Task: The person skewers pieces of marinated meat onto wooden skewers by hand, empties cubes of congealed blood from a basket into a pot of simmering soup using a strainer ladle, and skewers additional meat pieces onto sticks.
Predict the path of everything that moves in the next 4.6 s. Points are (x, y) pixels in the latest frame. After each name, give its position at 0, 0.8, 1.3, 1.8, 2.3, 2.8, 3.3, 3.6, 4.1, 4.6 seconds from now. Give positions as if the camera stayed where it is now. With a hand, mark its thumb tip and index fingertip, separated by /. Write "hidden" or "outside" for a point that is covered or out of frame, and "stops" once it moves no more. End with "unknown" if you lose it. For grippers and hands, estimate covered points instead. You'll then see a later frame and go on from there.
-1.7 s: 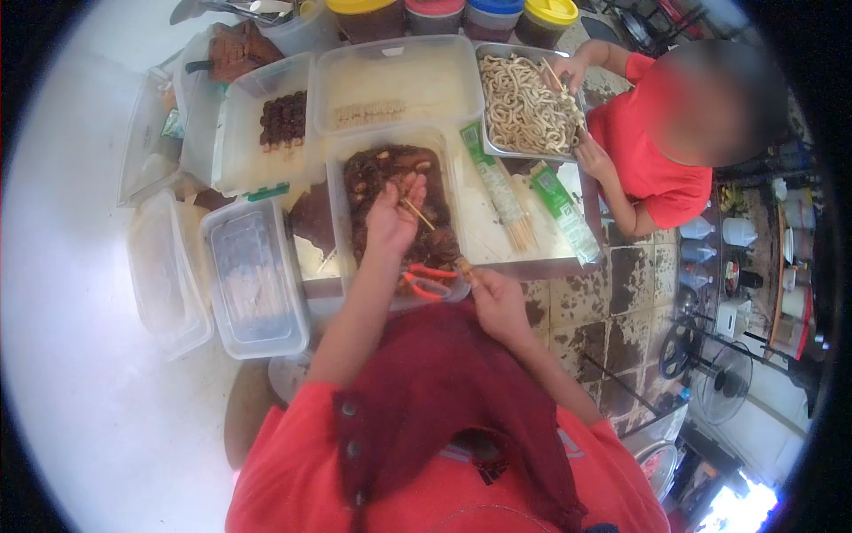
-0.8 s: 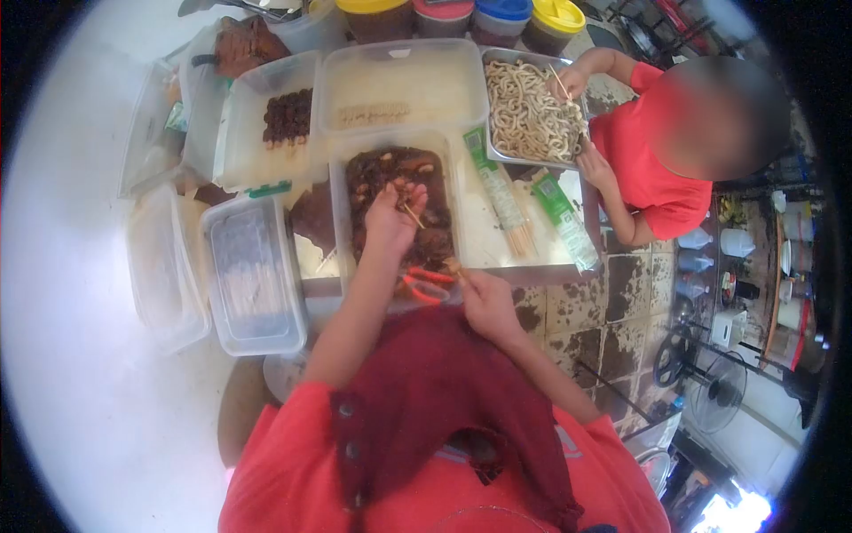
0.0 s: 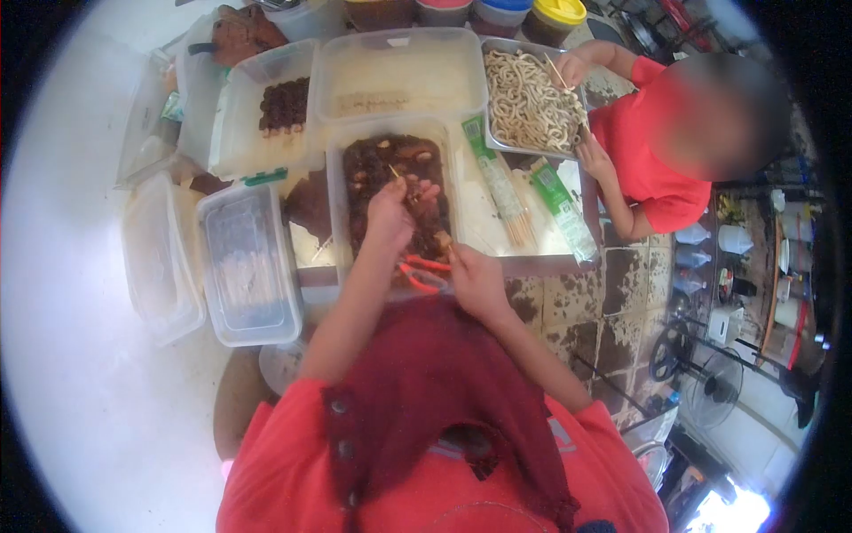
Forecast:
wooden skewer with marinated meat: (426, 216) (452, 215) (455, 214) (458, 213) (464, 216) (461, 218) (461, 220) (449, 221) (450, 224) (461, 226)
left hand: (399, 179)/(413, 179) (432, 252)/(433, 239) (401, 220)/(397, 212) (424, 212)/(430, 201) (427, 230)/(429, 216) (417, 212)/(418, 196) (430, 236)/(426, 232) (386, 201)/(376, 199) (388, 214)/(385, 209) (373, 166)/(374, 149)
right hand: (454, 256)/(453, 251) (480, 255)/(478, 253) (483, 255)/(480, 253) (488, 257)/(483, 253) (490, 259)/(484, 256) (488, 262)/(481, 257) (488, 264)/(482, 260) (480, 264)/(475, 262) (478, 263)/(475, 261) (490, 270)/(486, 265)

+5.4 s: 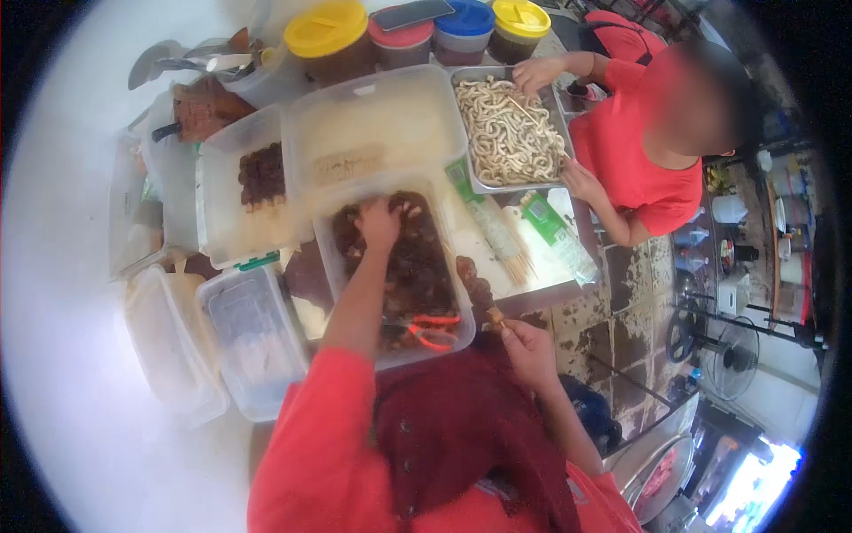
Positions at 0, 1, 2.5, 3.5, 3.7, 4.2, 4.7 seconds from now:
wooden skewer with marinated meat: (477, 288) (442, 286) (439, 298) (443, 292) (443, 296) (426, 295) (430, 297)
piece of marinated meat: hidden (371, 231) (396, 261) (410, 259) (414, 262) (400, 261) (399, 273)
left hand: (397, 209)/(389, 200) (381, 232)/(384, 222) (388, 248)/(400, 238) (393, 240)/(404, 232) (397, 242)/(410, 234) (393, 243)/(405, 241) (397, 250)/(409, 255)
right hand: (505, 330)/(500, 323) (484, 332)/(476, 323) (478, 340)/(474, 332) (483, 335)/(476, 327) (481, 338)/(476, 330) (477, 348)/(474, 342) (484, 348)/(476, 340)

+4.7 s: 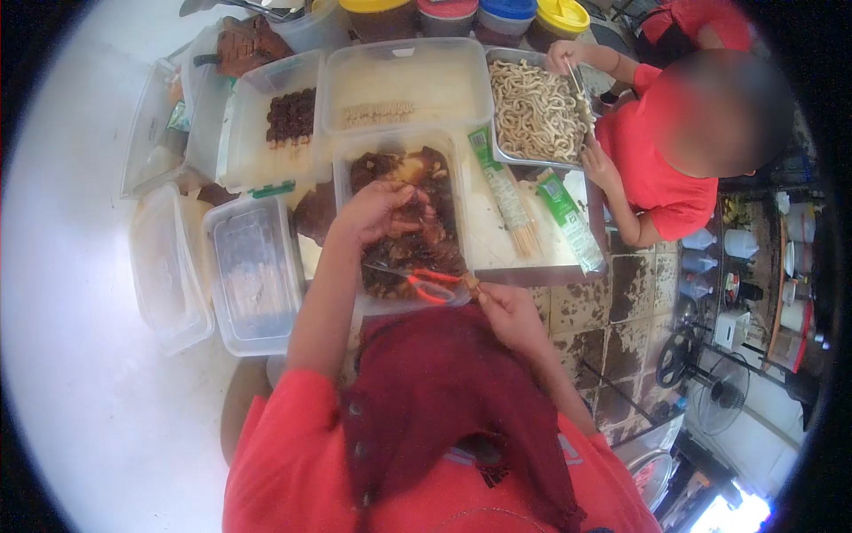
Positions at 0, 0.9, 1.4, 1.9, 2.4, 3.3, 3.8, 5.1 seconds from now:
wooden skewer with marinated meat: (437, 236) (438, 222) (453, 205) (454, 196) (445, 197) (285, 110) (271, 113) hidden
left hand: (411, 186)/(422, 195) (413, 170)/(431, 174) (453, 187)/(459, 187) (448, 191)/(460, 195) (447, 197)/(454, 201) (399, 227)/(402, 218) (391, 225)/(396, 214) (399, 233)/(400, 218)
right hand: (482, 296)/(476, 290) (476, 276)/(469, 268) (461, 273)/(462, 261) (460, 267)/(460, 258) (451, 268)/(453, 262) (304, 158)/(313, 155) (278, 151)/(286, 147) outside

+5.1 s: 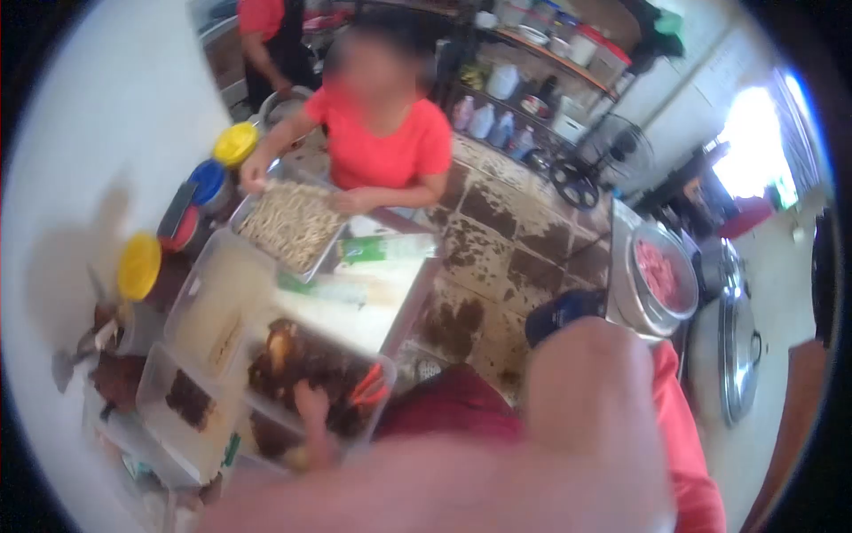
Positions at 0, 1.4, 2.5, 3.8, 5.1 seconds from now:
white plastic basket of blood cubes: hidden (638, 374) (628, 374) (660, 386) outside
wire strainer ladle with wooden handle: hidden (654, 500) (654, 500) (654, 500) (675, 504)
left hand: (317, 387)/(307, 379) (546, 370)/(547, 356) (622, 341)/(627, 337) (678, 340)/(683, 339) (667, 532)/(663, 530)
right hand: (385, 527)/(404, 500) outside (628, 406)/(634, 412) (663, 415)/(659, 417) outside

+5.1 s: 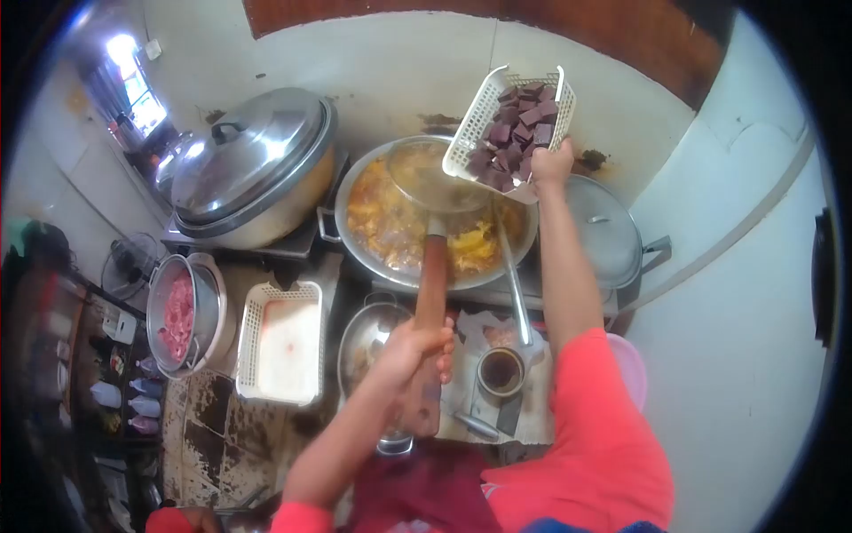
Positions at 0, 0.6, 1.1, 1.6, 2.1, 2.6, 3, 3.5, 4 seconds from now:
white plastic basket of blood cubes: (511, 133) (520, 110) (523, 118) (532, 111) (523, 105) (518, 107) (506, 116) (529, 111) (556, 129)
wire strainer ladle with wooden handle: (437, 229) (470, 206) (469, 219) (468, 219) (459, 236) (444, 255) (447, 247) (440, 267) (423, 254)
left hand: (450, 330)/(450, 323) (489, 306)/(487, 303) (473, 324)/(476, 317) (461, 334)/(465, 322) (456, 365)/(459, 343) (433, 394)/(440, 375) (441, 396)/(447, 375) (418, 417)/(427, 394) (419, 369)/(425, 354)
right hand: (544, 150)/(556, 136) (549, 134)/(576, 115) (552, 149)/(576, 127) (563, 148)/(585, 129) (554, 141)/(577, 122) (551, 140)/(570, 125) (539, 151)/(560, 131) (555, 149)/(577, 135) (582, 173)/(589, 166)

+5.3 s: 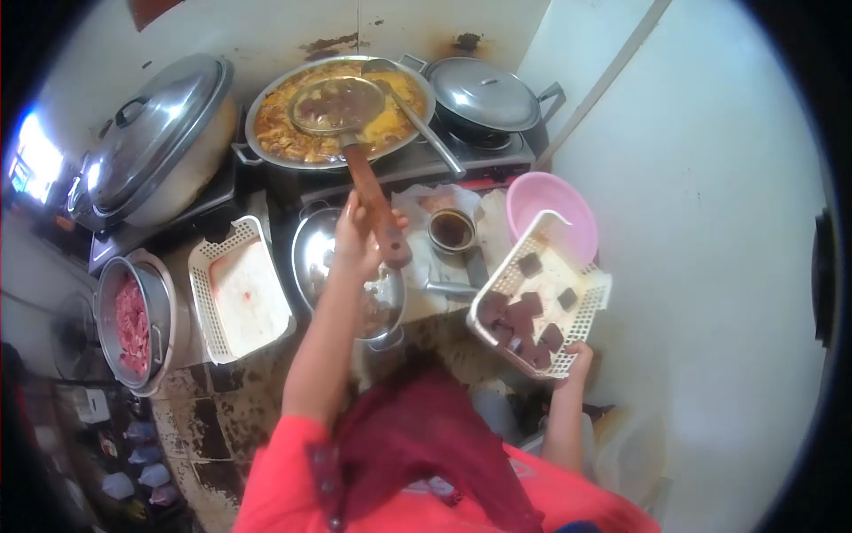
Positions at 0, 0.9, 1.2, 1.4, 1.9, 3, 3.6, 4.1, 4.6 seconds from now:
white plastic basket of blood cubes: (539, 298) (468, 264) (435, 258) (410, 256) (337, 261) (318, 379) hidden hidden hidden
metal tongs: (450, 288) (471, 286) (478, 285) (471, 286) (449, 290) hidden hidden hidden hidden
left hand: (363, 199)/(381, 206) (403, 339)/(395, 309) (395, 353)/(379, 327) (390, 357)/(365, 332) (378, 308)/(363, 311) outside (450, 519)/(450, 517) (444, 513)/(445, 509) outside/(452, 532)
right hand: (573, 345)/(565, 327) (523, 274)/(515, 273) (502, 273)/(494, 272) (469, 279)/(452, 276) (396, 228)/(388, 225) (364, 507)/(362, 506) outside outside outside

